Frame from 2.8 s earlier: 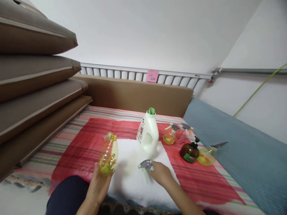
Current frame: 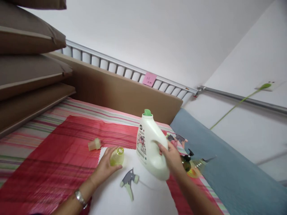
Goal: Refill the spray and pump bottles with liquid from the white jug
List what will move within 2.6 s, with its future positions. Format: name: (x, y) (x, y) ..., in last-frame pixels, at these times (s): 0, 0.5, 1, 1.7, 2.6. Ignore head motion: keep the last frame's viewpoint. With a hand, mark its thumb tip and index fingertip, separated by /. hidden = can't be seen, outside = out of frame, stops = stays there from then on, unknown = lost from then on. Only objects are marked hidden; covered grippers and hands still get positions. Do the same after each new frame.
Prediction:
white jug with green spout: (152, 145) (174, 185) (169, 181) (166, 173) (163, 165)
left hand: (121, 165)/(119, 148) (120, 167)/(119, 150) (121, 169)/(120, 151) stops
right hand: (160, 144)/(161, 149) (181, 168)/(176, 165) (173, 167)/(171, 163) (168, 161)/(166, 152) (166, 158)/(162, 147)

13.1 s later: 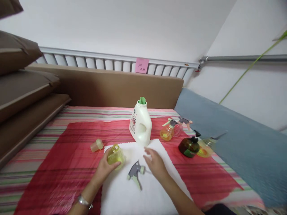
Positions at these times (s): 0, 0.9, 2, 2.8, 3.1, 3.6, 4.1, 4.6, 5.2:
translucent yellow spray bottle: (115, 157) (134, 180) (134, 182) (132, 184) stops
grey and pale green trigger spray head: (135, 170) (202, 141) (145, 168) (137, 165) (136, 164) (134, 161) (136, 161) (137, 160) (138, 163)
left hand: (119, 161)/(114, 147) (140, 189)/(130, 169) (141, 191)/(131, 169) (140, 189)/(131, 168) unknown
right hand: (146, 154)/(145, 146) (203, 154)/(199, 142) (144, 178)/(146, 166) (137, 174)/(136, 164) (135, 177)/(136, 165) (134, 179)/(134, 168) (135, 178)/(134, 164) (133, 177)/(133, 167) (134, 177)/(132, 167)

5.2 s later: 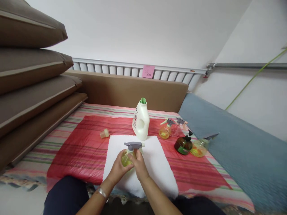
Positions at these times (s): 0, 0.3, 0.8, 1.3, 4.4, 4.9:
translucent yellow spray bottle: (127, 159) (127, 159) (127, 159) (127, 157) (171, 141) (180, 143)
grey and pale green trigger spray head: (134, 146) (133, 144) (132, 145) (131, 144) (175, 131) (180, 132)
left hand: (132, 163)/(127, 150) (132, 162)/(126, 149) (132, 162)/(127, 149) (131, 162)/(127, 149) (122, 164)/(119, 153) (120, 162)/(117, 153)
right hand: (129, 152)/(129, 147) (128, 150)/(128, 145) (129, 151)/(128, 147) (136, 156)/(136, 150) (175, 136)/(176, 133) (156, 173)/(154, 165)

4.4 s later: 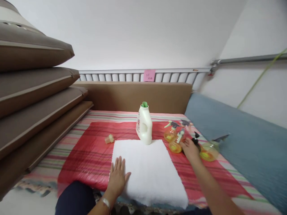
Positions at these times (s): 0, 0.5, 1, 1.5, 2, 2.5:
translucent yellow spray bottle: (175, 146) (183, 148) stops
left hand: (127, 171)/(125, 159) (126, 169)/(122, 159) (133, 160)/(131, 150) (142, 146)/(123, 121) (120, 154)/(114, 135) (116, 153)/(114, 135)
right hand: (182, 140)/(183, 136) (162, 180)/(160, 172) (158, 157)/(156, 149) (160, 147)/(174, 125) (166, 154)/(171, 137) (163, 154)/(167, 138)

